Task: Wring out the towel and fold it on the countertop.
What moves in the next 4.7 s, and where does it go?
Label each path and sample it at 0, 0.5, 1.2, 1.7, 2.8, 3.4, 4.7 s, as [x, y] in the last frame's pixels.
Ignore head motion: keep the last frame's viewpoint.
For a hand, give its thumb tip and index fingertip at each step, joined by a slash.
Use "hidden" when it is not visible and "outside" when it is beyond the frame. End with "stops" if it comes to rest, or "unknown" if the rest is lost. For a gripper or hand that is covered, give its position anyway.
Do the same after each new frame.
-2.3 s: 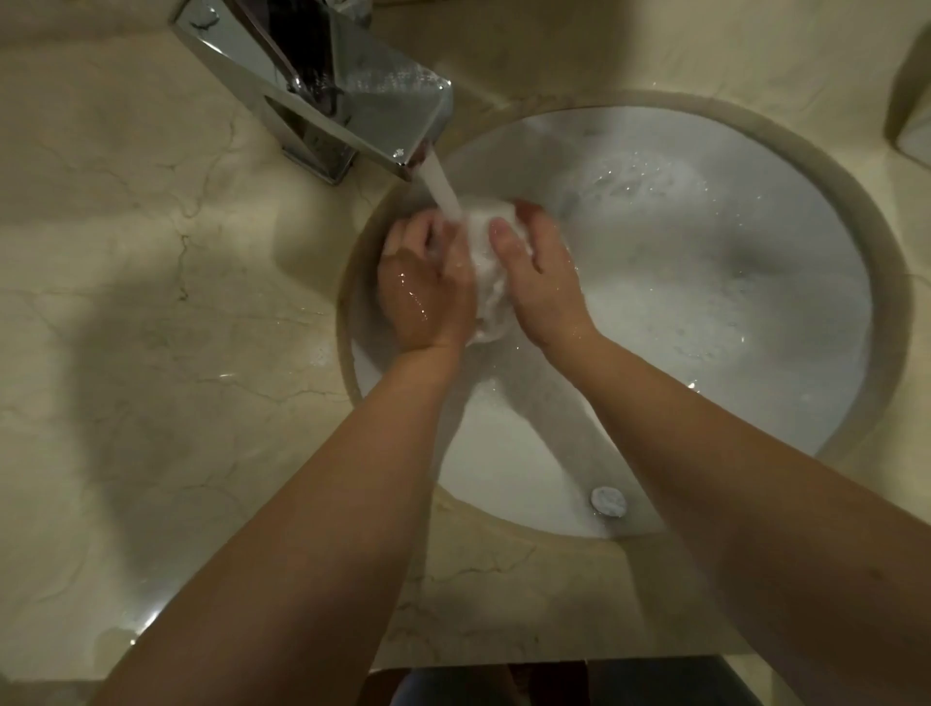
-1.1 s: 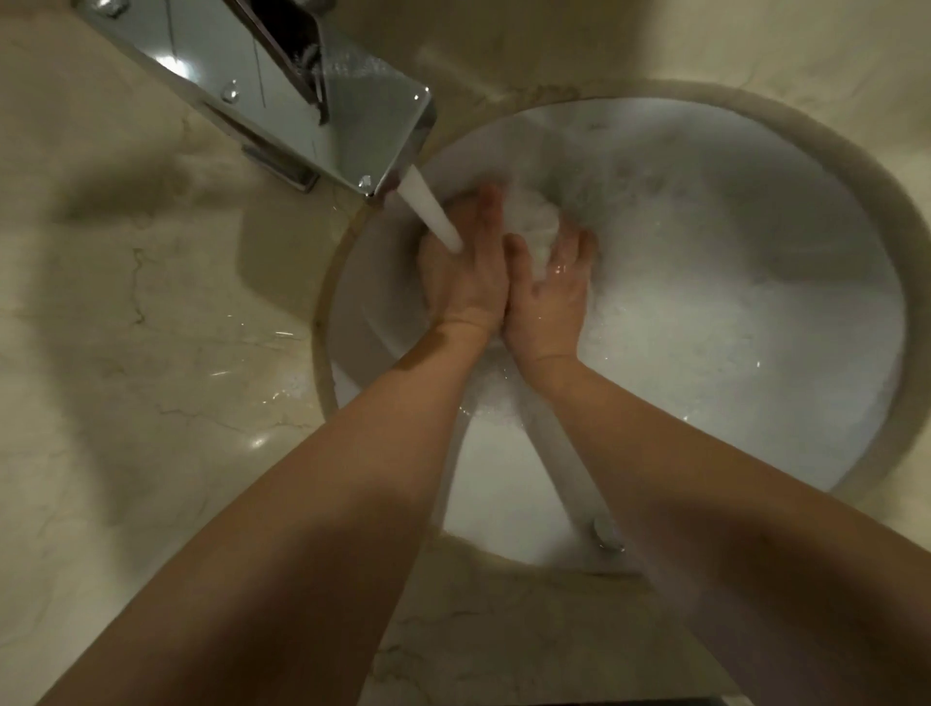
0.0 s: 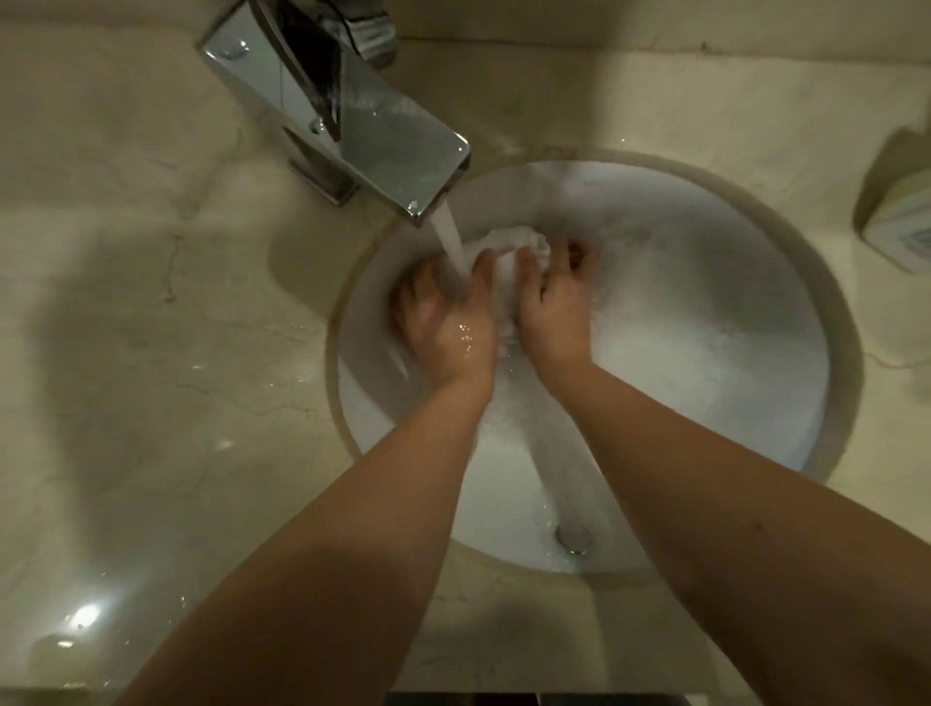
wet white towel: [505, 269] [480, 290] [474, 300] [499, 286] [513, 255] [483, 294] [497, 277]
left hand: [489, 244]/[446, 256] [459, 268]/[455, 294] [452, 269]/[437, 230] [475, 243]/[483, 297] [502, 244]/[487, 259] [476, 267]/[439, 283] [481, 236]/[469, 240]
right hand: [524, 252]/[536, 245] [488, 265]/[513, 233] [492, 279]/[490, 248] [488, 284]/[512, 262] [519, 251]/[518, 265] [499, 280]/[526, 250] [508, 280]/[517, 258]

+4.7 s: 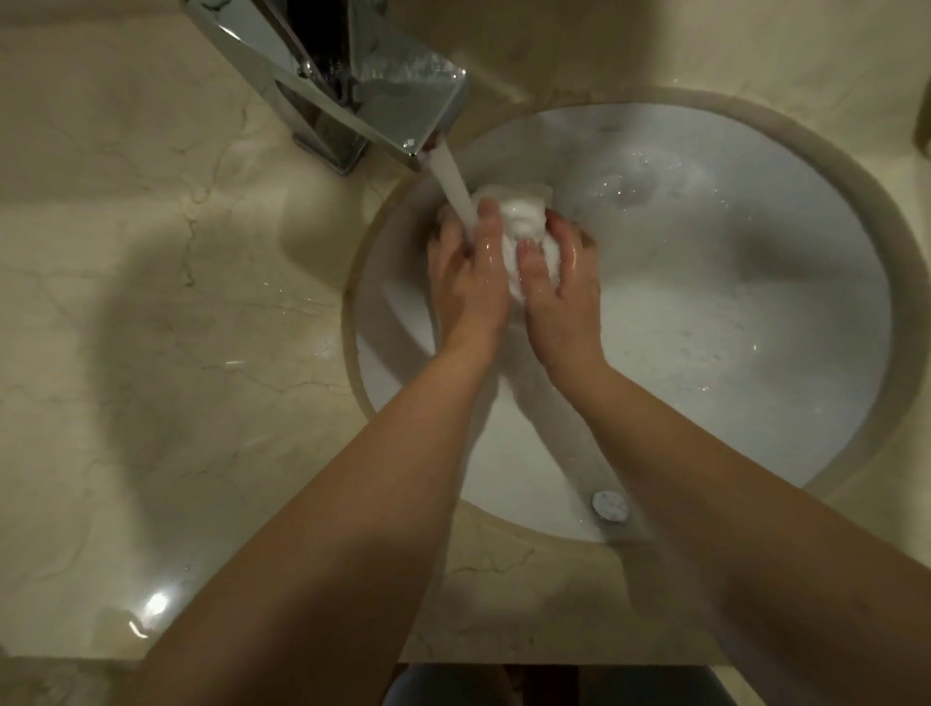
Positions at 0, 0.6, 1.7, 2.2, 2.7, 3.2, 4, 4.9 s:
wet white towel: [514, 240] [508, 235] [530, 211] [512, 250] [487, 238] [481, 247] [500, 247] [505, 262]
left hand: [492, 194]/[482, 206] [486, 213]/[470, 194] [496, 195]/[502, 212] [488, 209]/[480, 235] [456, 218]/[460, 216] [456, 217]/[456, 243] [492, 197]/[466, 222] [482, 209]/[491, 200]
right hand: [524, 242]/[533, 220] [529, 226]/[520, 196] [539, 206]/[532, 211] [518, 227]/[571, 203] [501, 223]/[527, 201] [487, 216]/[485, 212] [504, 211]/[512, 222] [509, 212]/[524, 186]

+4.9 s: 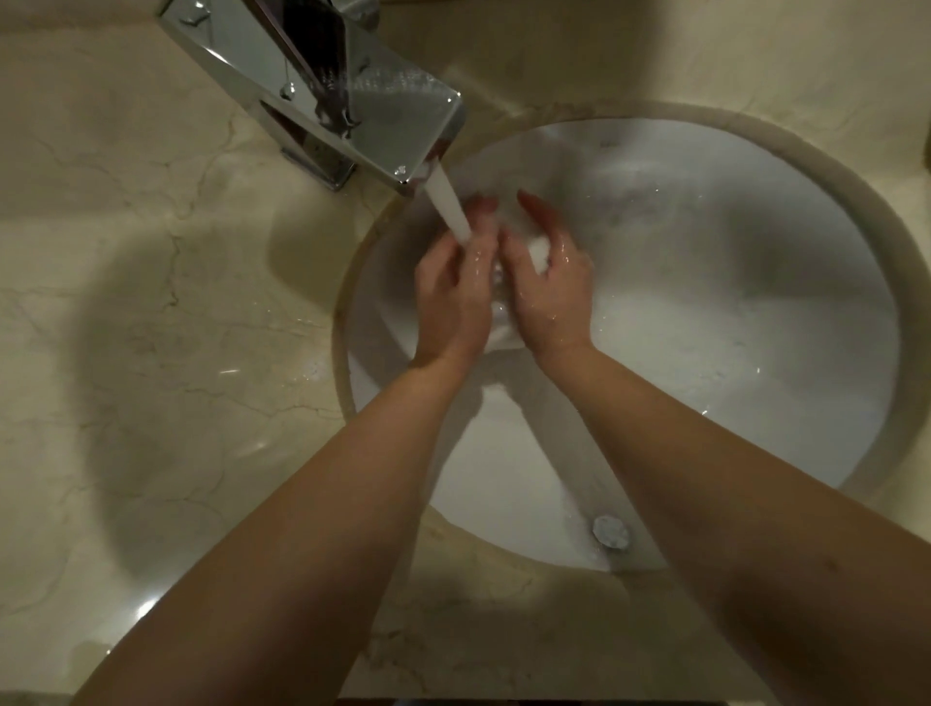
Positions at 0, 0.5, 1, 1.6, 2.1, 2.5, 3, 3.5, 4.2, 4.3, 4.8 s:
wet white towel: [502, 280] [540, 239] [535, 223] [517, 273] [460, 248] [475, 258] [447, 278] [453, 279] [396, 283] [388, 279] [384, 291]
left hand: [478, 225]/[487, 215] [496, 200]/[505, 231] [501, 206]/[500, 220] [486, 187]/[483, 255] [453, 238]/[408, 245] [412, 232]/[374, 230] [388, 230]/[429, 228] [402, 222]/[399, 266] [324, 198]/[302, 280] [314, 191]/[292, 277] [312, 200]/[313, 261]
right hand: [506, 230]/[522, 201] [524, 216]/[533, 225] [541, 214]/[539, 228] [540, 235]/[546, 236] [509, 197]/[485, 192] [497, 213]/[482, 211] [472, 244]/[450, 246] [527, 206]/[483, 218] outside outside outside

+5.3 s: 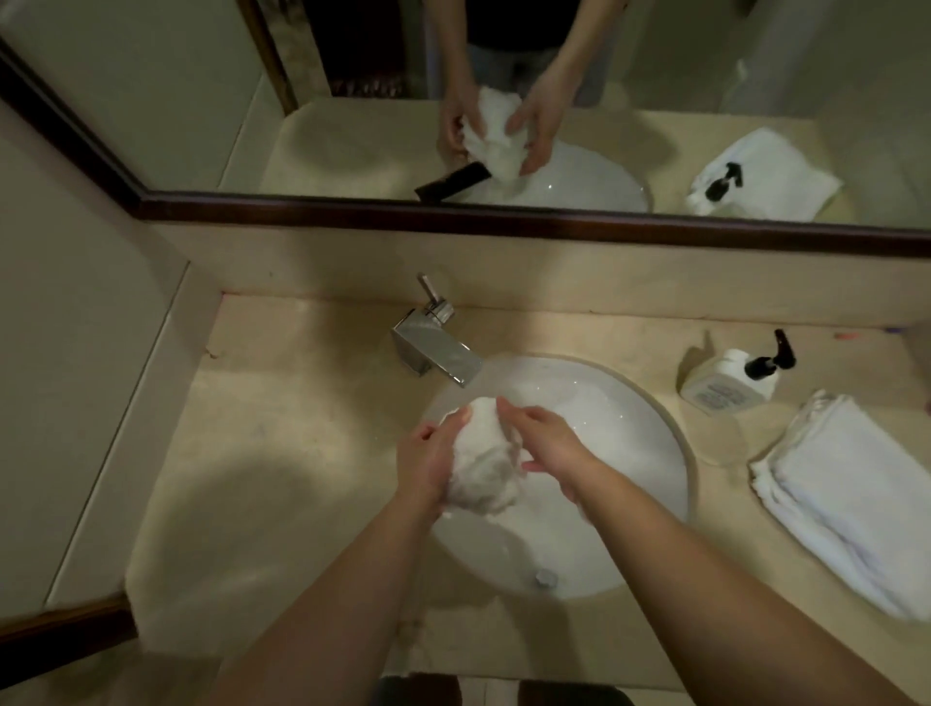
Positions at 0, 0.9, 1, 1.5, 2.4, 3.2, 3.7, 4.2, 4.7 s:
wet white towel: [483, 459] [545, 385] [562, 384] [665, 384] [693, 425] [676, 395] [681, 459] [660, 373] [628, 390]
left hand: [472, 408]/[462, 429] [563, 304]/[552, 335] [572, 307]/[547, 324] [625, 278]/[627, 301] [568, 278]/[666, 303] [764, 254]/[659, 327] [756, 194]/[707, 314] [747, 217]/[686, 295] [688, 317]/[684, 288]
right hand: [500, 395]/[500, 418] [604, 336]/[595, 335] [624, 329]/[614, 325] [731, 311]/[709, 331] [753, 333]/[692, 366] [796, 330]/[815, 408] [700, 420]/[665, 323] [680, 302]/[650, 307] [773, 157]/[658, 244]

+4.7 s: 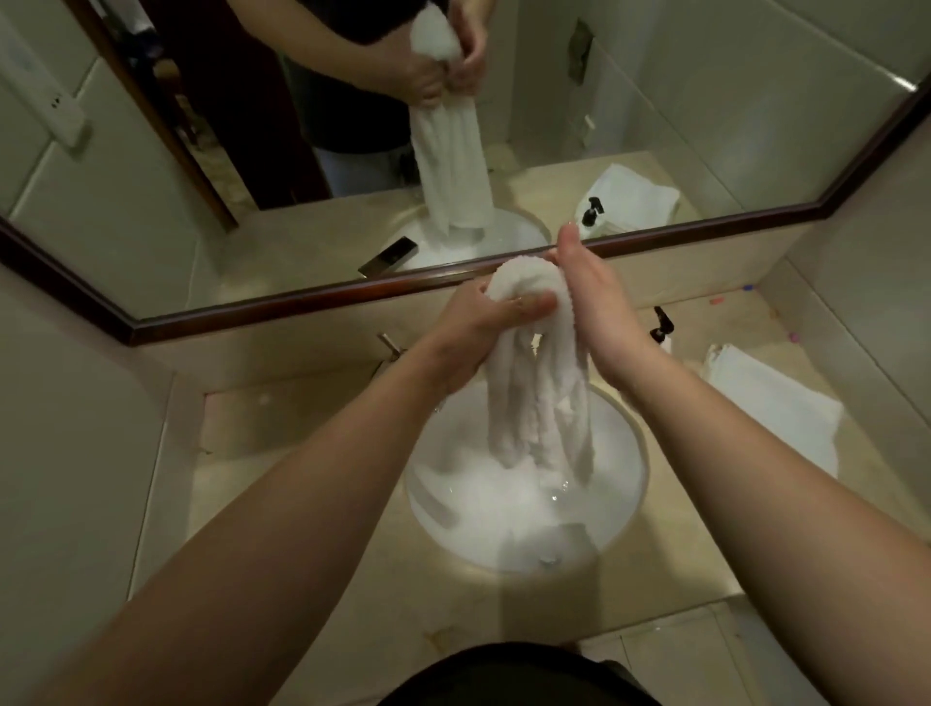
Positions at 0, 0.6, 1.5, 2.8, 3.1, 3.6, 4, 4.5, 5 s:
wet white towel: [535, 364] [499, 351] [577, 372] [584, 396] [567, 410] [557, 401] [568, 382] [551, 390] [541, 397]
left hand: [550, 310]/[551, 296] [523, 286]/[520, 285] [559, 274]/[543, 289] [569, 296]/[569, 297] [554, 309]/[547, 327] [545, 312]/[535, 330] [554, 295]/[548, 295] [543, 315]/[537, 309] [516, 334]/[522, 323]
right hand: [559, 221]/[527, 274] [546, 239]/[516, 292] [558, 316]/[529, 339] [569, 348]/[537, 375] [565, 315]/[524, 374] [555, 330]/[532, 383] [545, 328]/[530, 364] [561, 316]/[522, 357] [543, 336]/[527, 388]

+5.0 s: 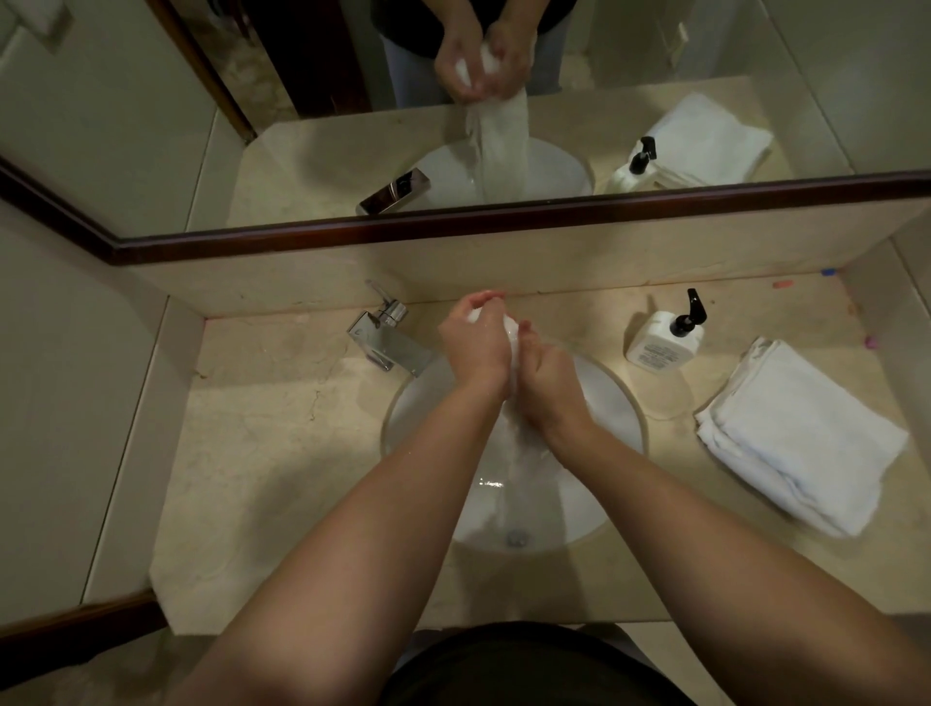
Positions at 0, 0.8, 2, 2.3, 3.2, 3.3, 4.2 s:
wet white towel: [512, 386] [546, 367] [505, 385] [516, 376] [481, 365] [487, 364] [497, 359]
left hand: [498, 307]/[505, 296] [528, 243]/[552, 239] [489, 269]/[510, 307] [531, 312]/[556, 333] [473, 287]/[472, 314] [453, 300]/[474, 311] [510, 304]/[497, 314]
right hand: [523, 316]/[498, 374] [530, 314]/[502, 359] [536, 324]/[508, 382] [502, 285]/[511, 329] [474, 362]/[467, 370] [476, 381]/[474, 369] [511, 313]/[491, 358]

